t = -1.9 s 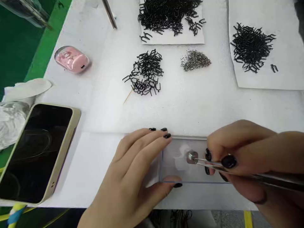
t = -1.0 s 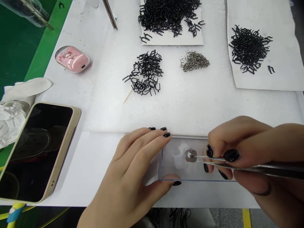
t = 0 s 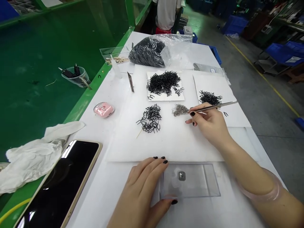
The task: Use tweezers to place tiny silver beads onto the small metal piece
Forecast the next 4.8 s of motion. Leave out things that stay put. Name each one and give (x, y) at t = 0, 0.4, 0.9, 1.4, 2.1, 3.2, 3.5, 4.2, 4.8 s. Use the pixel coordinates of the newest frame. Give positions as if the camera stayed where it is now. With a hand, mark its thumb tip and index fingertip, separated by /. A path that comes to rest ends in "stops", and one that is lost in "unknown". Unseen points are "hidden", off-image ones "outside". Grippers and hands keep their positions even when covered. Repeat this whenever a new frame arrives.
metal tweezers: (211, 107) (207, 110) (208, 110) (224, 154) (229, 166) (228, 167) (218, 146) (123, 131) (106, 130)
left hand: (163, 188)/(166, 164) (163, 190)/(167, 166) (165, 191)/(167, 166) (166, 192)/(169, 165) (168, 191)/(169, 164) (169, 191)/(169, 164) (171, 194)/(170, 166) (169, 195)/(171, 167) (170, 196)/(168, 167)
right hand: (189, 111)/(191, 112) (187, 112)/(189, 113) (187, 114)/(189, 114) (206, 166)/(205, 166) (201, 176)/(204, 179) (204, 180)/(205, 179) (185, 152)/(183, 151) (129, 133)/(125, 136) (158, 126)/(162, 124)

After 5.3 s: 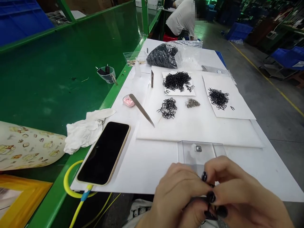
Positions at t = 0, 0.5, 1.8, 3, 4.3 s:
small black Y-shaped piece: (211, 189) (223, 208) (204, 149) stops
left hand: (215, 213)/(216, 201) (220, 210)/(219, 216) (198, 153)/(199, 147) stops

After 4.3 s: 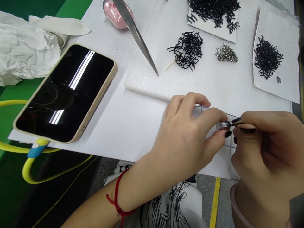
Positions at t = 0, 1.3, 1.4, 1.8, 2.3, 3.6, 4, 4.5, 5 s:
small black Y-shaped piece: (236, 124) (291, 144) (298, 146) (241, 179) (223, 174) (219, 167) (219, 168) (219, 168) (236, 169)
left hand: (221, 127)/(224, 118) (221, 127)/(225, 114) (225, 133)/(230, 115) (218, 185)/(245, 197) (217, 180)/(237, 192) (208, 171)/(233, 183) (208, 172)/(234, 182) (210, 173)/(232, 184) (207, 170)/(232, 180)

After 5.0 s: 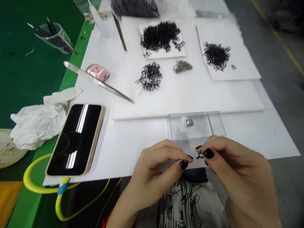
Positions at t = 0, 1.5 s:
left hand: (183, 163)/(196, 165) (163, 142)/(164, 125)
right hand: (208, 147)/(208, 158) (90, 50)/(89, 59)

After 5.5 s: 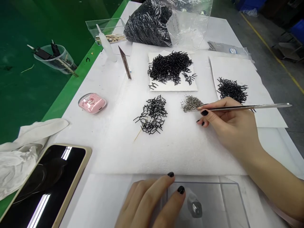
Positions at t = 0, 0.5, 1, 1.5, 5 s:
metal tweezers: (242, 108) (245, 108) (253, 112) (269, 216) (264, 219)
right hand: (201, 109)/(201, 109) (202, 110)/(203, 111) (209, 113)/(211, 115) (229, 219)/outside outside/(238, 220)

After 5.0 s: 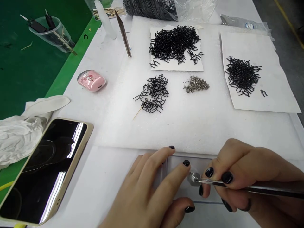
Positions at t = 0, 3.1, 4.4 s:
metal tweezers: (259, 189) (279, 76) (261, 181)
right hand: (235, 199)/(231, 190) (219, 97)/(227, 96) (229, 190)/(235, 185)

